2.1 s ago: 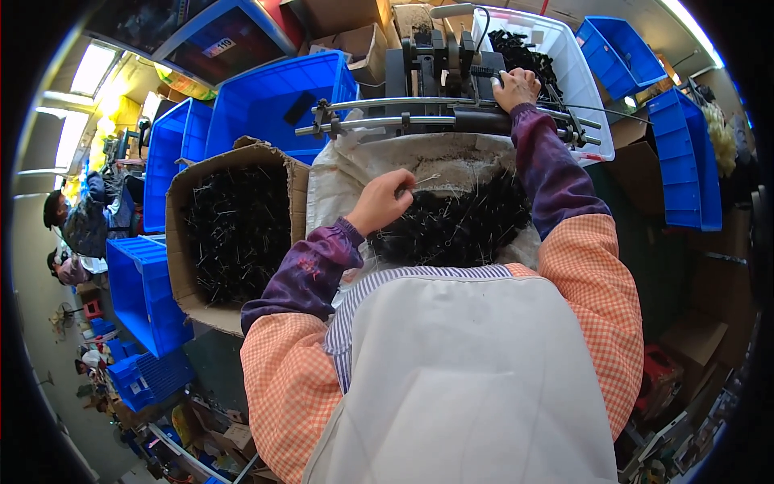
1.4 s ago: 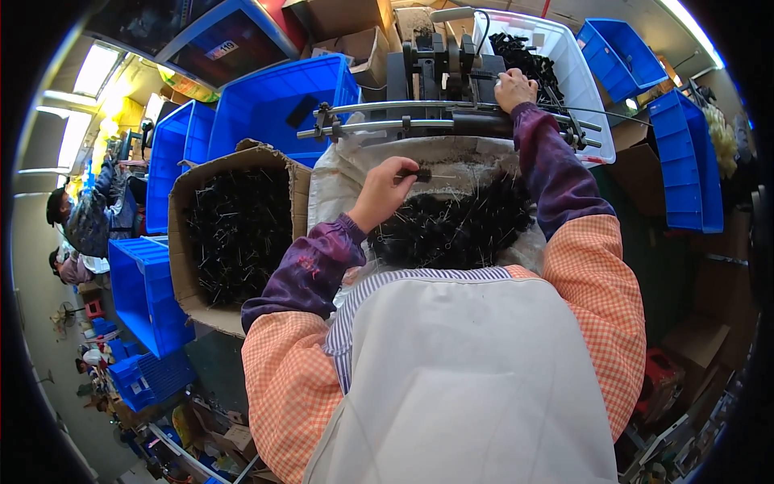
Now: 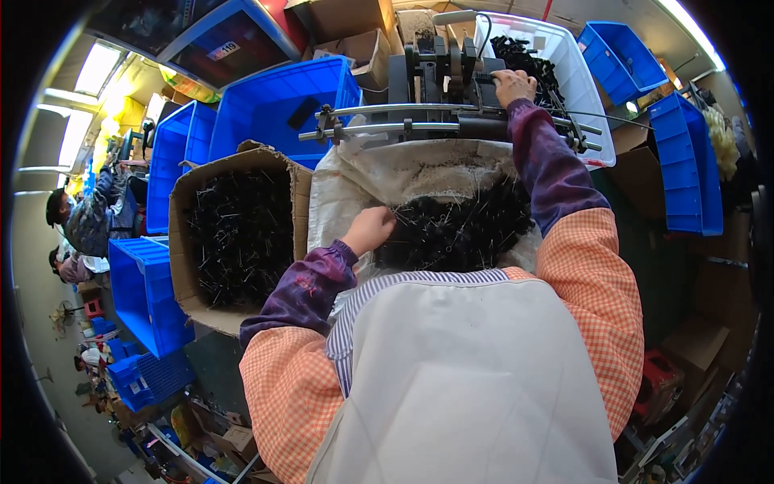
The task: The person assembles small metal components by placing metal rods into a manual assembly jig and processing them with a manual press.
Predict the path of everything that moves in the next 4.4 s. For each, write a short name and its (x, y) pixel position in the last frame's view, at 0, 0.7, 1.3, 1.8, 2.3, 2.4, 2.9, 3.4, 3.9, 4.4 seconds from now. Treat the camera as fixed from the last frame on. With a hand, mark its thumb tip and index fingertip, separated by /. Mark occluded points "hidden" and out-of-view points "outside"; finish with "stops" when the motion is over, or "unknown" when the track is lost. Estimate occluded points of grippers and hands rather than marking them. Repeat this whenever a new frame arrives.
black sliding jig carriage: (486, 125) (447, 124) (486, 125) (486, 125) (486, 125) (486, 125) (479, 125) (456, 125) (487, 126) (487, 126)
black wire-stem brush: (484, 77) (457, 85) hidden hidden hidden hidden hidden hidden hidden hidden
black wire-stem brush: hidden (420, 184) (441, 174) (484, 78) (477, 77) (479, 77) (480, 78) (461, 82) hidden hidden
black wire-stem brush: hidden hidden hidden hidden hidden hidden (400, 209) (412, 190) (468, 179) (469, 101)
left hand: (391, 223)/(390, 220) (411, 187)/(408, 188) (435, 177)/(442, 166) (407, 205)/(390, 201) (399, 224)/(399, 217) (399, 222)/(399, 217) (389, 205)/(387, 202) (398, 185)/(396, 181) (434, 173)/(436, 178) (449, 157)/(461, 165)
right hand: (492, 82)/(492, 75) (470, 84)/(474, 80) (540, 73)/(545, 66) (489, 84)/(490, 78) (483, 79)/(485, 73) (482, 78)/(481, 71) (491, 87)/(498, 82) (476, 85)/(480, 81) (537, 75)/(539, 73) (476, 113)/(464, 106)

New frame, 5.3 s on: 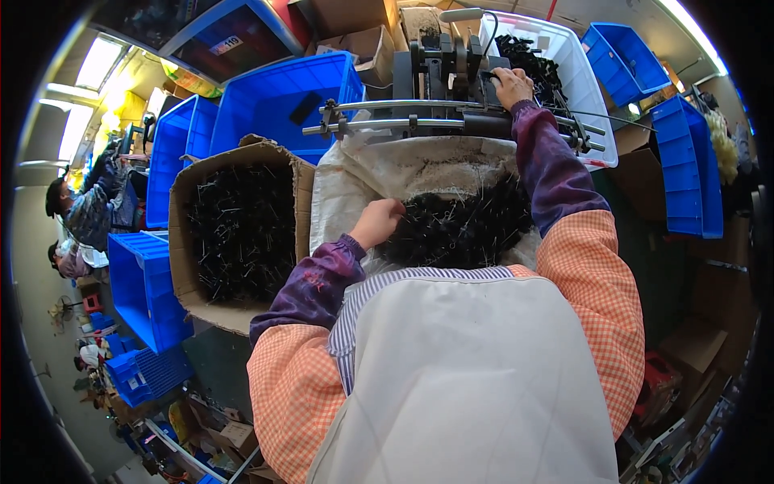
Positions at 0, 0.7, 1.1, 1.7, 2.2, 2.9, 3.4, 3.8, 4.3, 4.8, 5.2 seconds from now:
black wire-stem brush: (487, 75) (493, 76) (491, 75) (489, 93) (450, 157) (449, 166) (445, 166) (449, 165) (449, 163) (493, 76) (489, 75)
left hand: (397, 216)/(401, 210) (400, 217)/(403, 211) (400, 218)/(402, 212) (419, 167)/(419, 163) (438, 147)/(444, 140) (451, 161)/(455, 159) (445, 159)/(447, 156) (449, 162)/(452, 159) (451, 156)/(454, 152) (423, 162)/(428, 163) (420, 173)/(425, 174)
right hand: (492, 79)/(493, 71) (512, 79)/(516, 66) (520, 82)/(516, 73) (512, 117)/(504, 110) (466, 180)/(461, 172) (457, 177)/(450, 181) (457, 186)/(449, 184) (456, 180)/(448, 185) (460, 166)/(447, 163) (502, 80)/(500, 73) (496, 78)/(497, 70)

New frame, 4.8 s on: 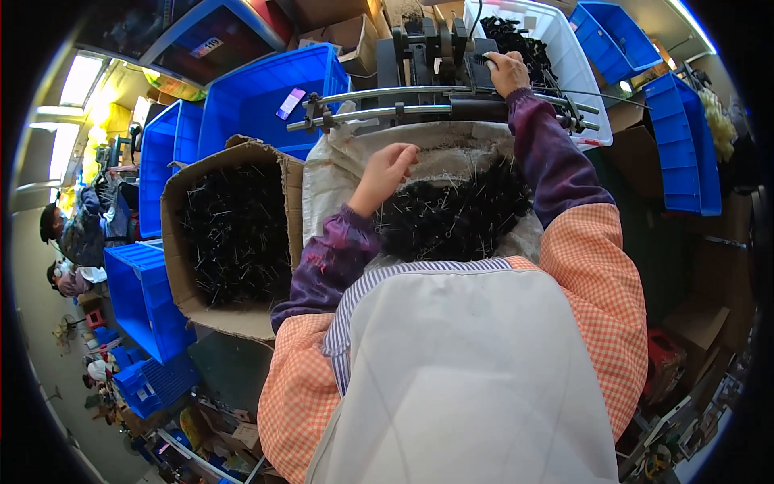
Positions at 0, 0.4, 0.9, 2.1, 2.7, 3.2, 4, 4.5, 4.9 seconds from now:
black sliding jig carriage: (480, 108) (480, 108) (480, 108) (480, 108) (480, 108) (478, 107) (443, 108) (481, 108) (481, 108)
black wire-stem brush: (479, 58) (475, 58) (430, 113) (475, 59) (472, 59) (476, 59) (449, 68) (483, 59) hidden
left hand: (411, 151)/(418, 151) (409, 161)/(414, 162) (416, 105)/(421, 101) (408, 140)/(413, 144) (404, 155)/(409, 158) (388, 181)/(379, 174) (385, 213)/(384, 209) (380, 172)/(383, 160) (429, 191)/(432, 184)
right hand: (489, 62)/(487, 54) (483, 60)/(483, 52) (440, 111)/(435, 116) (481, 62)/(481, 55) (476, 62)/(476, 54) (491, 68)/(497, 61) (462, 65)/(467, 62) (501, 62)/(500, 58) (529, 83)/(531, 83)

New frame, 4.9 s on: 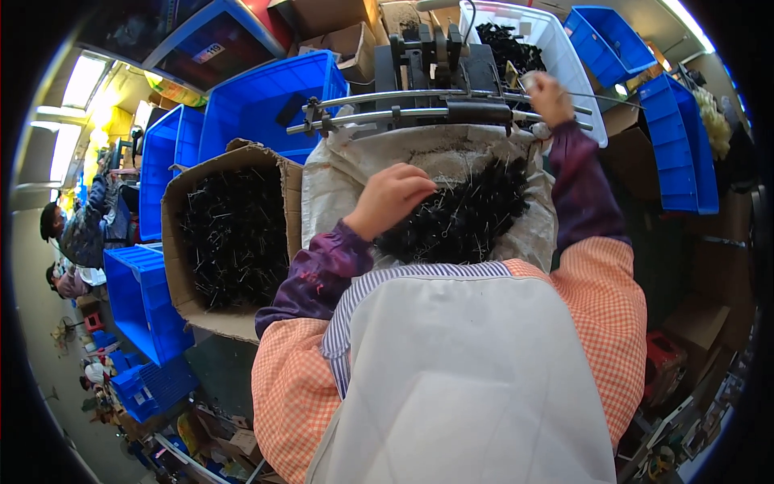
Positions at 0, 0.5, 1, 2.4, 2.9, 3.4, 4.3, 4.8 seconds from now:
pile of black wire brushes: (457, 219) (448, 224) (439, 226) (443, 203) (454, 191) stops
left hand: (426, 190)/(429, 183) (436, 270)/(434, 258) (392, 267)/(399, 256) (412, 245)/(433, 222) (412, 209)/(427, 178) (411, 209)/(419, 178) (447, 187)/(435, 174) (449, 178)/(443, 180)
right hand: (524, 86)/(526, 86) (505, 176)/(494, 168) (477, 269)/(465, 250) (443, 203)/(438, 169) (483, 81)/(481, 75) (478, 68)/(478, 61) (475, 66)/(472, 57) (489, 74)/(493, 67)

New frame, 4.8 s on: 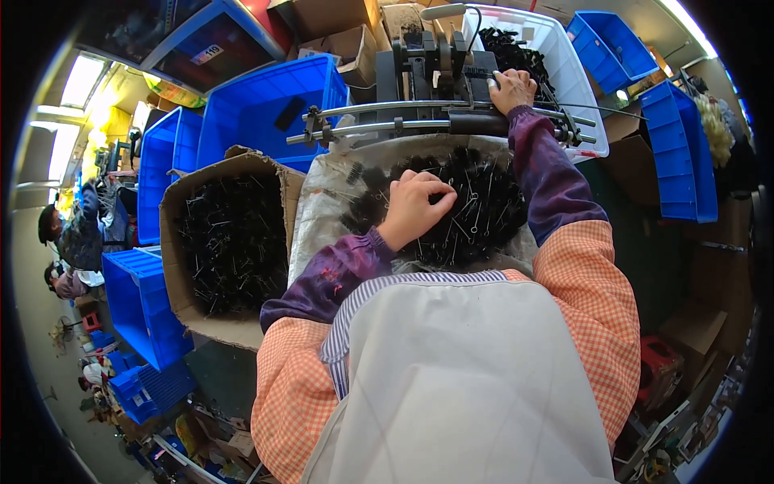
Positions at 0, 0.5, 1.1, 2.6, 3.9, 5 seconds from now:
black sliding jig carriage: (478, 122) (428, 123) (482, 123) (480, 121) (485, 124) (475, 122)
black wire-stem brush: (476, 74) (442, 79) hidden hidden hidden hidden
black wire-stem brush: (438, 196) (427, 166) (440, 163) (476, 73) hidden hidden
black wire-stem brush: hidden hidden hidden (449, 167) (454, 139) (471, 72)
left hand: (450, 194)/(444, 194) (423, 169)/(425, 168) (435, 167)/(443, 152) (442, 173)/(451, 164) (457, 146)/(457, 129) (440, 174)/(442, 167)
right hand: (491, 82)/(496, 75) (455, 80)/(460, 77) (514, 73)/(517, 69) (486, 76)/(488, 69) (534, 72)/(542, 64) (480, 75)/(478, 67)

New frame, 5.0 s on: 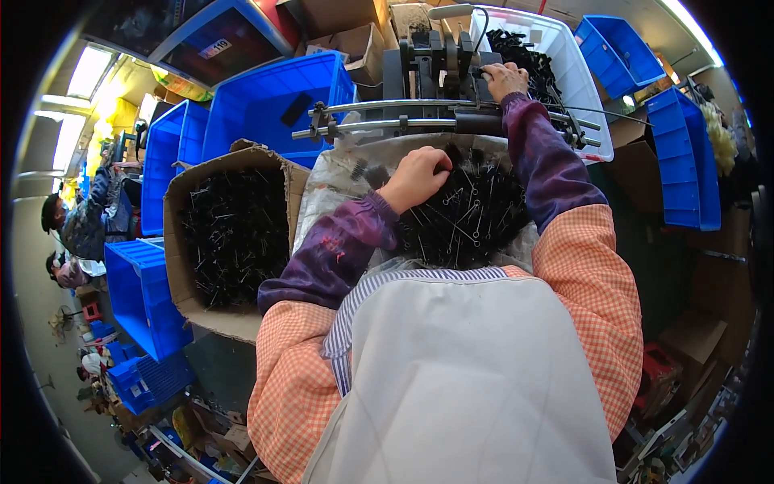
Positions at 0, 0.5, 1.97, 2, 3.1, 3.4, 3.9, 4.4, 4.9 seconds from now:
black sliding jig carriage: (480, 122) (457, 120) (492, 111) (492, 111) (485, 123) (478, 122) (459, 120) (486, 122) (486, 122)
black wire-stem brush: (478, 73) (463, 82) hidden hidden hidden hidden hidden hidden hidden
black wire-stem brush: (452, 157) (448, 155) (470, 129) (471, 132) (482, 73) (480, 72) (464, 78) hidden hidden
black wire-stem brush: hidden hidden hidden hidden hidden (470, 164) (453, 148) (468, 136) (484, 74)
left hand: (444, 172)/(446, 166) (447, 159)/(452, 152) (463, 128)/(462, 123) (466, 129)/(464, 122) (460, 164)/(472, 154) (465, 169)/(474, 157) (456, 152)/(460, 142) (465, 139)/(467, 130) (468, 170)/(454, 156)
right hand: (487, 75)/(485, 68) (473, 80)/(481, 76) (477, 129)/(469, 127) (479, 130)/(470, 126) (492, 77)/(492, 71) (490, 82)/(496, 76) (478, 80)/(482, 76) (538, 71)/(544, 68) (492, 79)/(492, 71)

